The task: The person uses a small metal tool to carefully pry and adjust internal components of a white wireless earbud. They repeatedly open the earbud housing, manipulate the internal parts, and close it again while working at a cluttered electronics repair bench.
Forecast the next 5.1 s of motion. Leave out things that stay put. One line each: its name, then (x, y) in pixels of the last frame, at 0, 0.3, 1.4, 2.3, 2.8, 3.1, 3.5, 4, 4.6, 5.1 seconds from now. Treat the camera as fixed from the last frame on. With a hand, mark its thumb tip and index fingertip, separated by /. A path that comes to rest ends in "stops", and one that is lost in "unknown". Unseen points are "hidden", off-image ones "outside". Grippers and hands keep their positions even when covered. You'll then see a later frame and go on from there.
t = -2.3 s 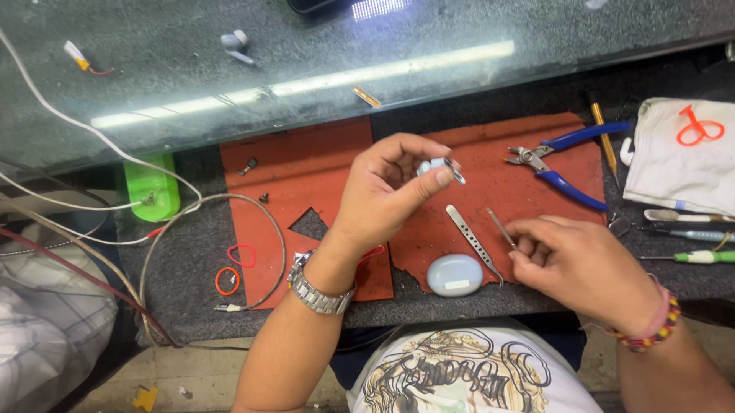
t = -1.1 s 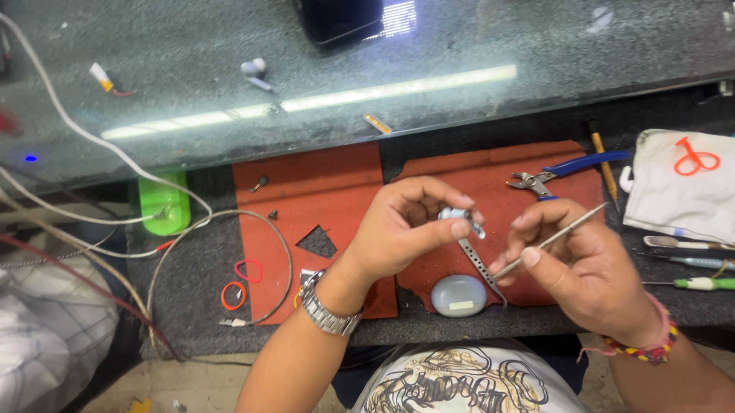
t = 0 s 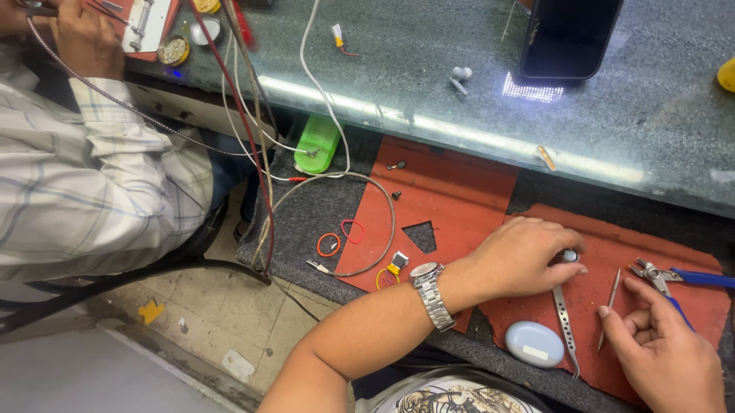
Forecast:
opened pale blue-white earbud: (568, 256) (569, 254) (566, 255) (557, 260) (557, 260) (557, 260) (563, 269) (563, 273) (558, 277) (574, 289)
left hand: (580, 272)/(579, 252) (578, 271)/(579, 253) (576, 276)/(580, 245) (408, 267)/(411, 255) (396, 277)/(405, 251) (447, 285)/(455, 259) (552, 283)/(572, 260) (547, 291)/(569, 264) (555, 283)/(560, 271) (569, 297)/(573, 281)
right hand: (603, 319)/(632, 286) (606, 309)/(631, 284) (605, 317)/(628, 286) (605, 316)/(628, 288) (668, 334)/(677, 328) outside outside outside outside outside

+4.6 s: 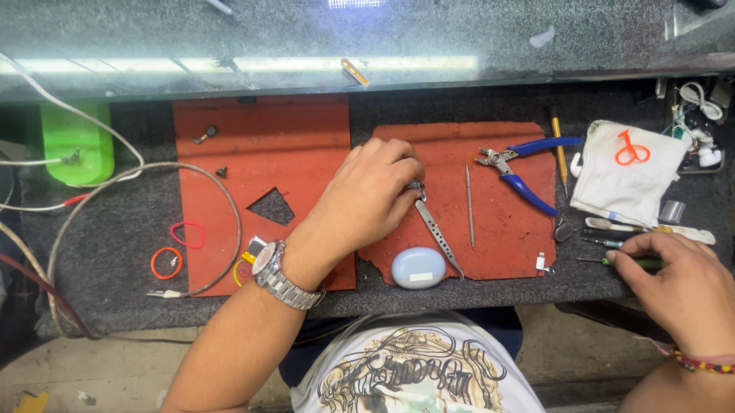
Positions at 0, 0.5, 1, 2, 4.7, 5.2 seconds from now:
opened pale blue-white earbud: (417, 187) (431, 193) (425, 189) stops
left hand: (415, 194)/(416, 180) (428, 203)/(427, 186) (429, 201)/(429, 181) (433, 193)/(418, 164) outside outside
right hand: (615, 255)/(630, 256) (596, 267)/(610, 250) (589, 256)/(604, 247) (558, 216)/(564, 222) unknown

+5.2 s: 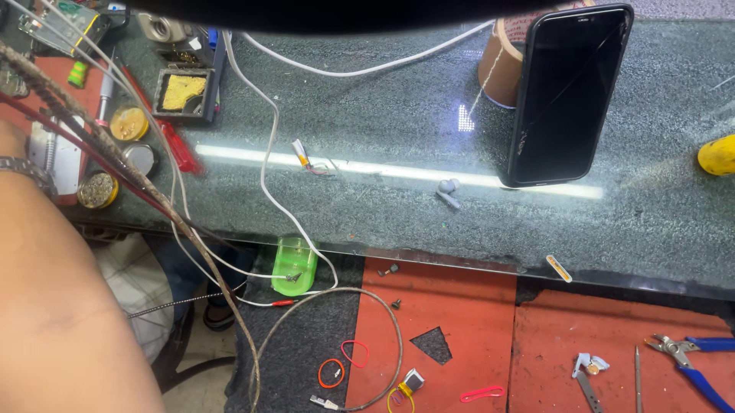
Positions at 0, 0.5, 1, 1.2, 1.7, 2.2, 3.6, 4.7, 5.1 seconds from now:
opened pale blue-white earbud: (589, 364) (589, 364) (589, 364) (589, 364) (589, 364) (576, 356) (548, 358) (568, 374) (594, 363)
flat metal blade: hidden hidden (419, 386) (565, 399) (668, 319) (619, 308) (598, 366) (573, 365) (625, 363)
left hand: (32, 58)/(26, 61) (13, 79)/(16, 84) (413, 391)/(392, 354) outside/(530, 384) (578, 367)/(594, 333) (566, 367)/(571, 346) (565, 351)/(582, 335) (552, 377)/(578, 300) (583, 386)/(590, 339)

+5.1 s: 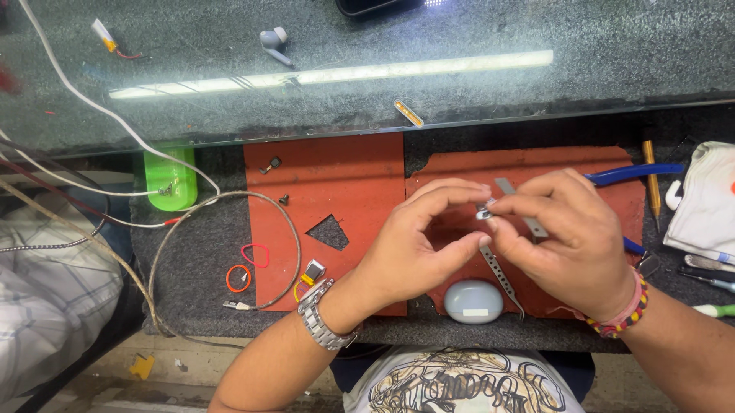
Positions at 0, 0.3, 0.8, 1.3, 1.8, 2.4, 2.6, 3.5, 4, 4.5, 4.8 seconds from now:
opened pale blue-white earbud: (485, 212) (487, 223) (487, 234) (487, 243) (486, 251) (485, 256) (485, 259) (494, 261) (496, 269) (497, 272) (498, 275)
flat metal blade: (520, 208) (523, 216) (529, 213) (519, 246) (515, 260) (510, 265) stops
left hand: (480, 239)/(483, 190) (478, 236)/(485, 214) (470, 240)/(480, 222) (471, 254)/(478, 238) (473, 261)/(477, 244) (474, 267)/(475, 254) (473, 269)/(479, 252) (481, 270)/(486, 255) (487, 275)/(493, 261) stops
right hand: (493, 227)/(498, 206) (493, 234)/(501, 211) (546, 227)/(548, 206) (534, 244)/(539, 228) (525, 263)/(536, 246) (514, 284)/(525, 261) (509, 292)/(520, 266) (509, 285)/(523, 263) (507, 275)/(520, 260) (511, 269)/(524, 251) (508, 270)/(524, 252)

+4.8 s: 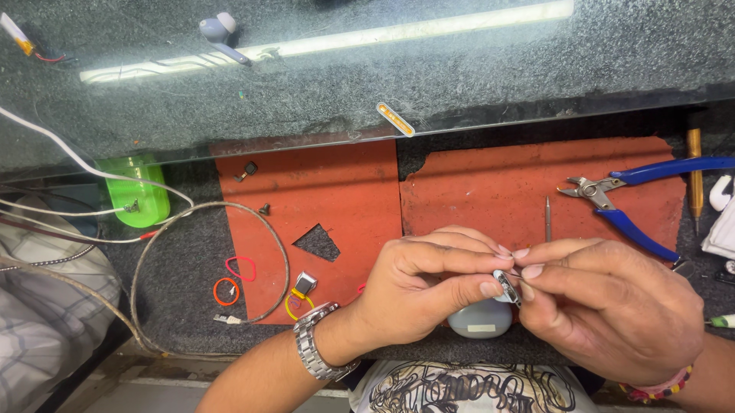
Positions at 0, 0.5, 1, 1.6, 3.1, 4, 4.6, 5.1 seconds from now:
opened pale blue-white earbud: (505, 287) (506, 289) (494, 295) (491, 301) (494, 301) (486, 319) (483, 323) (490, 300)
left hand: (491, 289)/(502, 272) (491, 292)/(502, 275) (486, 296)/(497, 282) (484, 296)/(500, 285) (486, 296)/(501, 286) (482, 306)/(501, 303) (480, 310)/(497, 311) (480, 291)/(502, 275)
right hand: (517, 281)/(536, 266) (514, 280)/(534, 268) (511, 291)/(518, 278) (523, 291)/(520, 274) (523, 292)/(528, 276) (529, 320)/(521, 300) (531, 321)/(520, 300) (522, 285)/(533, 277)

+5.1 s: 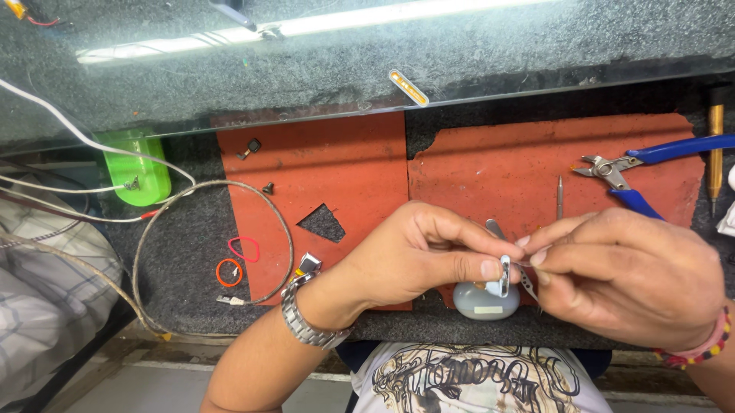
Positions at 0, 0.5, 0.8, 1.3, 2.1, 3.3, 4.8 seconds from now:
opened pale blue-white earbud: (502, 278) (512, 261) (513, 259) (513, 253) stops
flat metal blade: (524, 264) (525, 255) (526, 256) (525, 251) (525, 247) (529, 246) (525, 251)
left hand: (492, 269)/(515, 253) (496, 265)/(507, 251) (499, 264)/(509, 251) (504, 261)/(510, 248) stops
right hand: (535, 262)/(548, 253) (528, 260)/(547, 246) (524, 259)/(546, 247) (518, 255)/(536, 250) (523, 254)/(543, 239) (530, 251)/(549, 236) (518, 255)/(537, 245)

